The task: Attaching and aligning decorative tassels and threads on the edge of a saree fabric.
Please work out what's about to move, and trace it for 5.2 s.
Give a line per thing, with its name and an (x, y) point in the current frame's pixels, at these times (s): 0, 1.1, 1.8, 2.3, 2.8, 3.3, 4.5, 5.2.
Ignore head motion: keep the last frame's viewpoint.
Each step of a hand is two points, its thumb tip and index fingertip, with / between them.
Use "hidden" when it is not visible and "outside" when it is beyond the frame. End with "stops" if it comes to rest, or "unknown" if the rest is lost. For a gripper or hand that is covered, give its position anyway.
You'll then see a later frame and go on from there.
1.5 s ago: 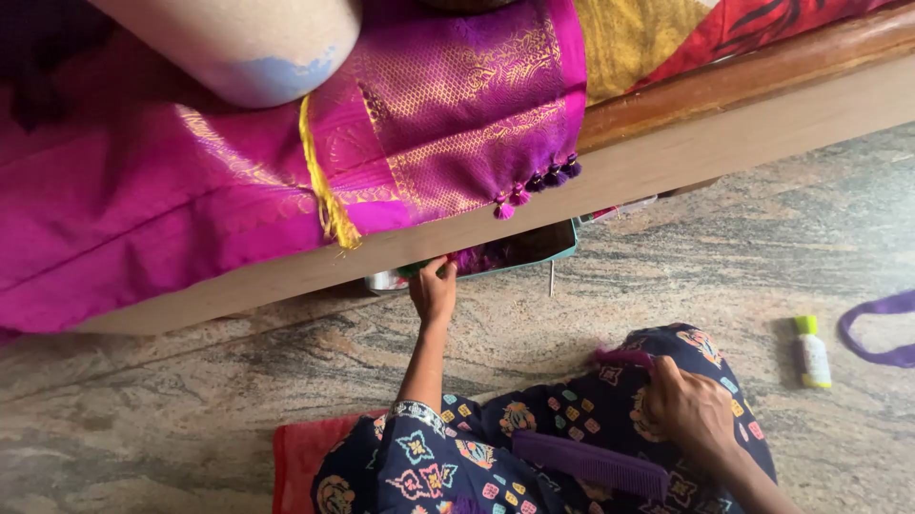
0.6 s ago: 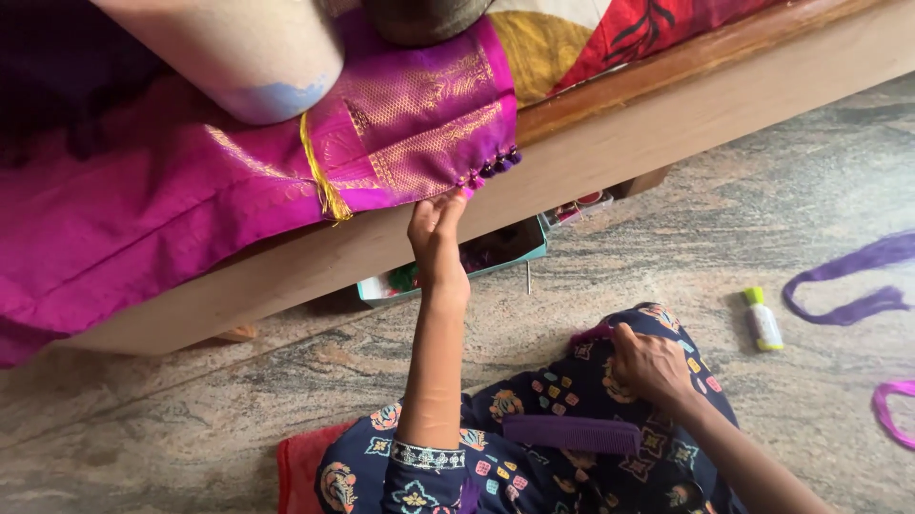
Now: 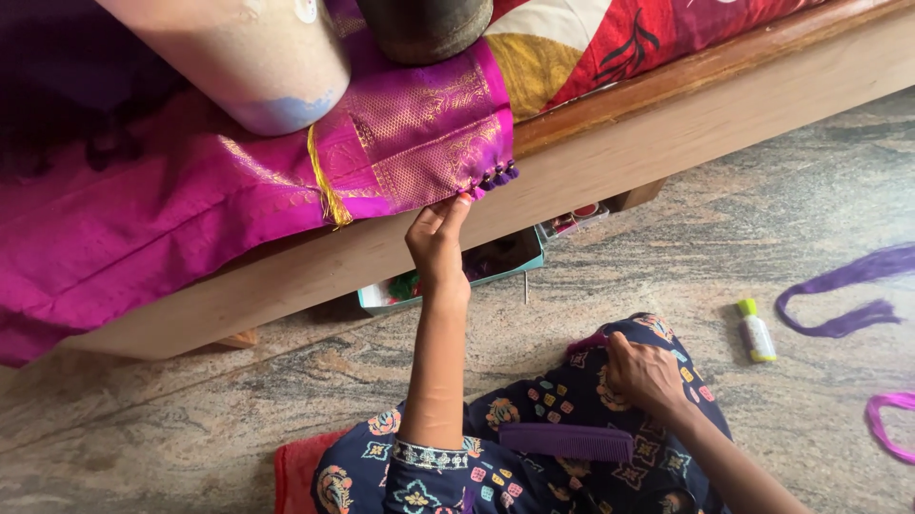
magenta saree with gold border and tassels: (417, 143) (419, 160) (422, 155) (425, 157) (430, 158) (433, 157) (431, 153) (432, 146)
magenta thread bunch with needle: (588, 343) (615, 390) stops
left hand: (463, 199)/(464, 192) (459, 208)/(466, 204) (472, 209)/(480, 204) (477, 216)/(483, 220) (498, 199)/(507, 197) (519, 220)/(526, 206) (458, 196)/(483, 187) (423, 193)/(469, 183)
right hand: (609, 346)/(622, 354) (524, 216)/(509, 212) (532, 179)/(517, 171) (511, 206)/(520, 194) (543, 176)/(528, 177) (550, 176)/(540, 178) (541, 170)/(540, 166) (540, 162)/(543, 154)

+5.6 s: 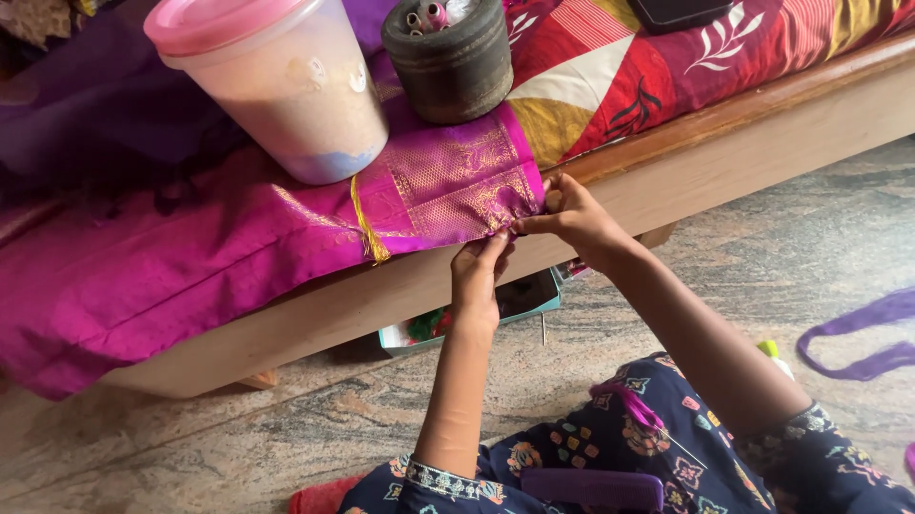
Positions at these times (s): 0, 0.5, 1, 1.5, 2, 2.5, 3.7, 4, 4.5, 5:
magenta saree with gold border and tassels: (455, 183) (460, 188) (457, 191) (448, 197) (446, 197) (438, 189) (437, 180) (431, 181) (432, 189) (444, 203)
left hand: (501, 232)/(505, 231) (474, 229)/(499, 216) (527, 230)/(535, 228) (518, 269)/(521, 266) (457, 259)/(455, 241) (456, 227)/(447, 228) (446, 220)/(443, 221) (446, 223)/(443, 225) (468, 241)/(458, 230) (494, 281)/(477, 273)
right hand: (523, 223)/(538, 193) (555, 245)/(557, 213) (562, 215)/(566, 189) (549, 204)/(555, 195) (540, 229)/(530, 213) (539, 204)/(543, 203) (524, 195)/(527, 198) (523, 195)/(526, 198) (525, 201)/(527, 201) (572, 220)/(568, 240)

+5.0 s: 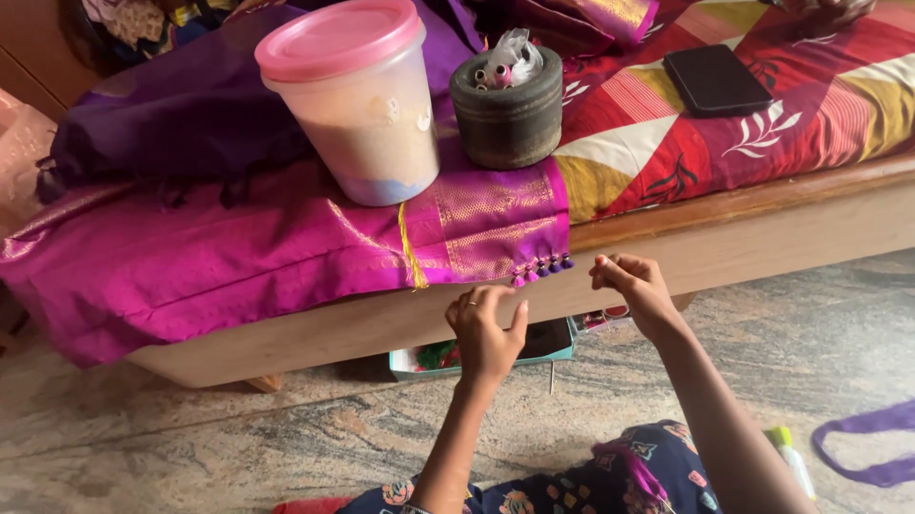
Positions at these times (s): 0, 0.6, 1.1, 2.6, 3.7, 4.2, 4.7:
magenta saree with gold border and tassels: (489, 226) (500, 224) (493, 224) (494, 211) (493, 209) (499, 208) (497, 199)
left hand: (524, 303)/(509, 293) (526, 281)/(528, 281) (529, 267)/(541, 271) (597, 280)/(561, 286) (545, 284)/(538, 289) (543, 274)/(554, 275) (546, 265)/(550, 260)
right hand: (602, 260)/(595, 277) (578, 286)/(574, 306) (586, 293)/(584, 314) (560, 285)/(548, 284) (551, 286)/(548, 291) outside outside

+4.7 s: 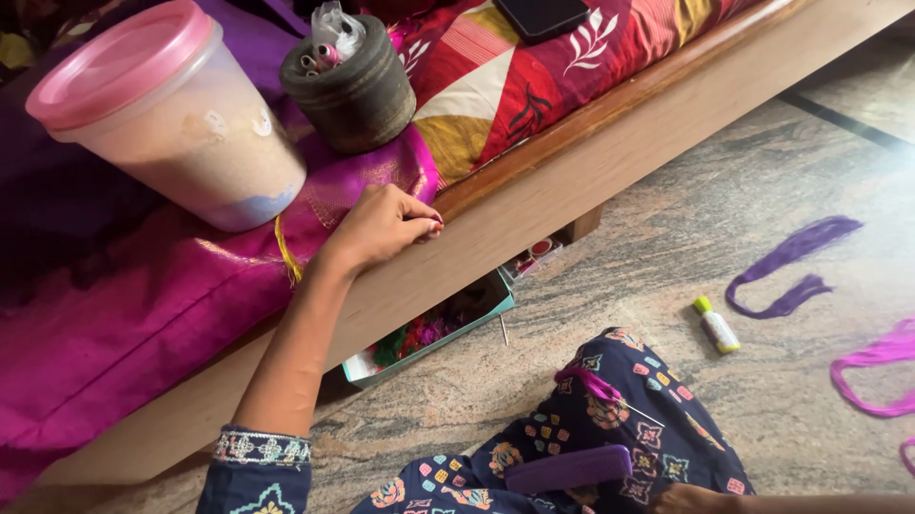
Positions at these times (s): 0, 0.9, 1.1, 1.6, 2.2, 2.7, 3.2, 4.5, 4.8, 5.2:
magenta saree with gold border and tassels: (357, 178) (334, 168) (334, 168) (334, 168) (335, 169) (335, 170) (330, 167) (327, 168) (327, 168) (375, 207)
large black-handled scissors: hidden (535, 253) (524, 245) (518, 237) (523, 234) (518, 234) (516, 232) (518, 231) (516, 231) (583, 332)
left hand: (433, 225)/(437, 219) (408, 184)/(417, 184) (405, 184)/(417, 184) (405, 187)/(416, 184) (403, 185)/(415, 183) (402, 189)/(415, 187) (400, 186)/(412, 185) (399, 192)/(412, 187) (401, 197)/(412, 192) (428, 303)/(430, 296)
right hand: outside (548, 320)/(577, 303) (540, 305)/(569, 288) (537, 298)/(560, 281) (545, 294)/(567, 279) (537, 294)/(569, 279) (539, 288)/(560, 272) (540, 293)/(566, 274) (542, 288)/(569, 272) (582, 365)/(593, 359)

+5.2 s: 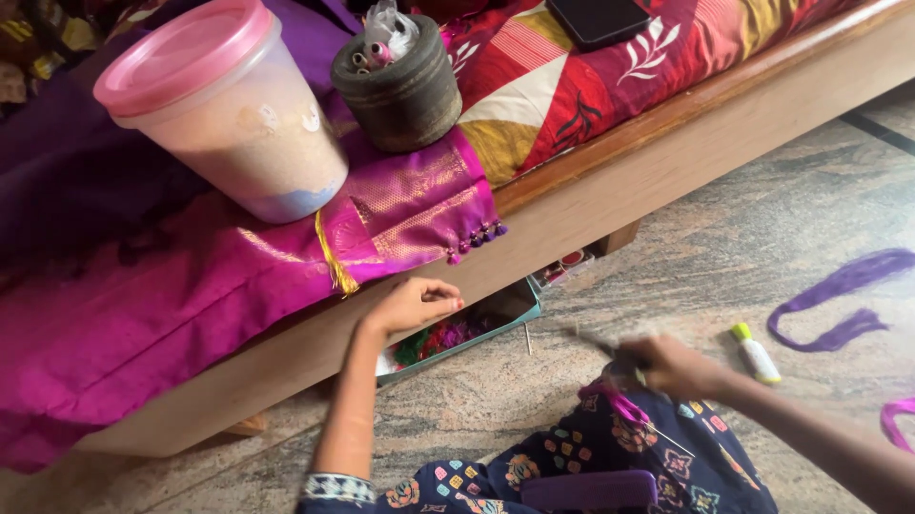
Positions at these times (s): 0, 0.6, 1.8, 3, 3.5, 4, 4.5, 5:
purple plastic comb: (589, 490) (589, 490) (589, 490) (589, 490) (589, 490) (589, 490) (589, 490) (543, 481)
magenta thread bunch with needle: (618, 401) (618, 401) (618, 401) (618, 401) (618, 401) (600, 388) (538, 386) (559, 344)
large black-handled scissors: (618, 350) hidden hidden hidden outside stops
left hand: (458, 305)/(459, 298) (452, 256)/(456, 252) (472, 250)/(476, 247) (405, 260)/(466, 228) (431, 267)/(470, 241) (441, 294)/(444, 281) (538, 375)/(547, 363) (565, 313)/(574, 308)

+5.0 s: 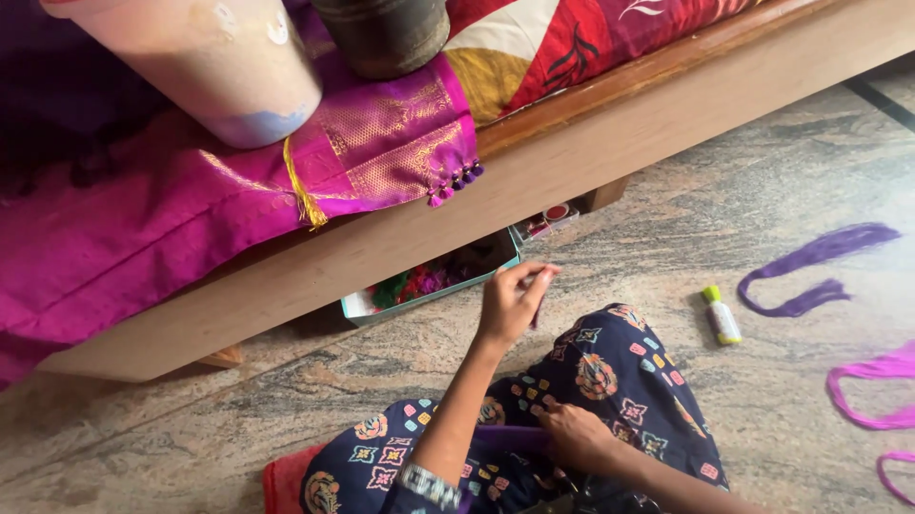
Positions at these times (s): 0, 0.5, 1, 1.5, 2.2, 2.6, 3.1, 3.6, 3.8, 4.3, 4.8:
magenta saree with gold border and tassels: (389, 140) (389, 140) (389, 140) (389, 140) (389, 140) (389, 140) (389, 140) (389, 140) (389, 140) (389, 140) (397, 159)
purple plastic comb: (515, 437) (751, 257) (655, 272) (581, 356) (616, 290) (654, 274) (613, 342) (630, 394) (600, 411) stops
magenta thread bunch with needle: (538, 303) (609, 297) (627, 314) (631, 317) (624, 331) (623, 332) (618, 332) (612, 333) (580, 338) (465, 280) (469, 279)
left hand: (547, 273)/(556, 269) (587, 312)/(599, 310) (595, 359)/(606, 361) (589, 366)/(601, 370) (571, 376)/(582, 382) (569, 382)/(580, 389) (565, 385)/(577, 387) (548, 376)/(560, 378) (542, 356)/(554, 350) (445, 245)/(448, 241) (424, 219)/(429, 216)
right hand: (547, 443)/(542, 413) (720, 303)/(731, 299) (663, 320)/(663, 306) (648, 354)/(630, 335) (652, 330)/(636, 320) (667, 334)/(654, 321) (670, 357)/(659, 344) (669, 394)/(657, 378) (606, 350)/(604, 340) (487, 245)/(475, 238) (449, 236)/(444, 232)

